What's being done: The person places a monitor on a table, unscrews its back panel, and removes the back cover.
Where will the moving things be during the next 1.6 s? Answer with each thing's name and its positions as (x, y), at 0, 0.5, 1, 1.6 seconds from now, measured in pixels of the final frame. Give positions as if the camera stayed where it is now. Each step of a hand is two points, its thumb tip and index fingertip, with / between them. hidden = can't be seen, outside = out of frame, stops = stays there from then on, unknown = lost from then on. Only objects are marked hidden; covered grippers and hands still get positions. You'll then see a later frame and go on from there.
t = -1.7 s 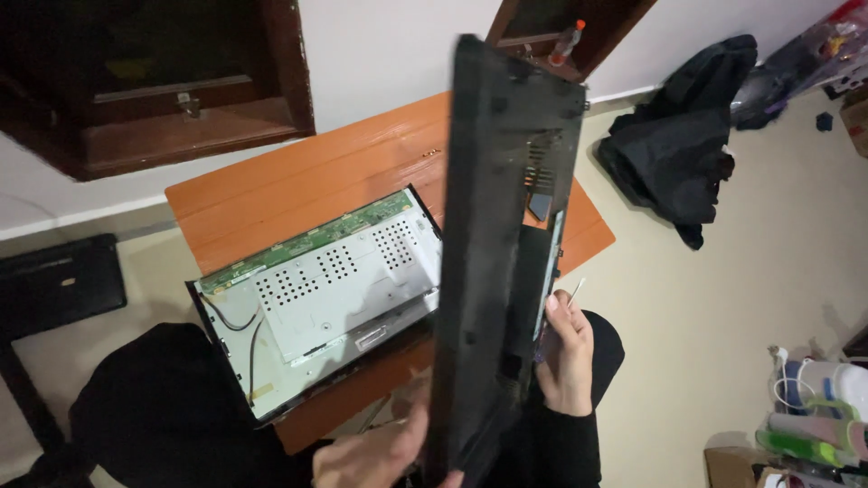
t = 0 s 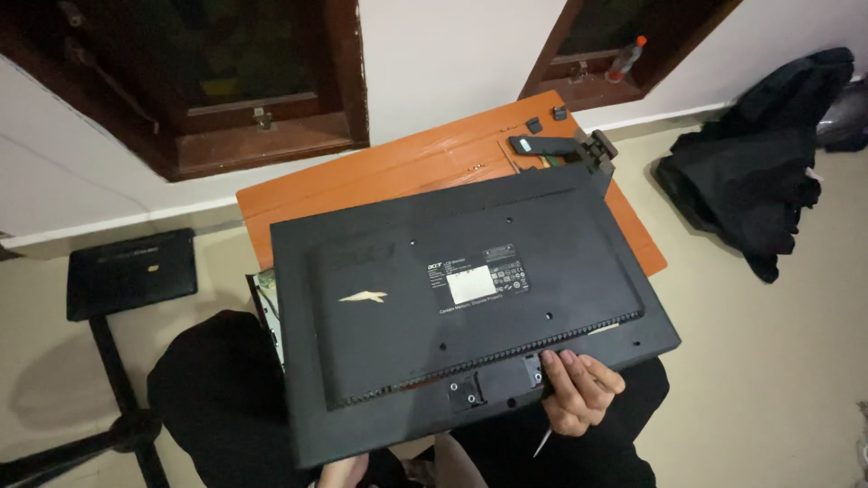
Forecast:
black plastic monitor back cover: (468, 305) (514, 261) (501, 243) (660, 184)
thin metal screwdriver: (544, 441) hidden hidden (767, 373)
right hand: (560, 396)/(550, 384) (621, 307)/(646, 338) (596, 302)/(596, 329) (715, 312)/(736, 338)

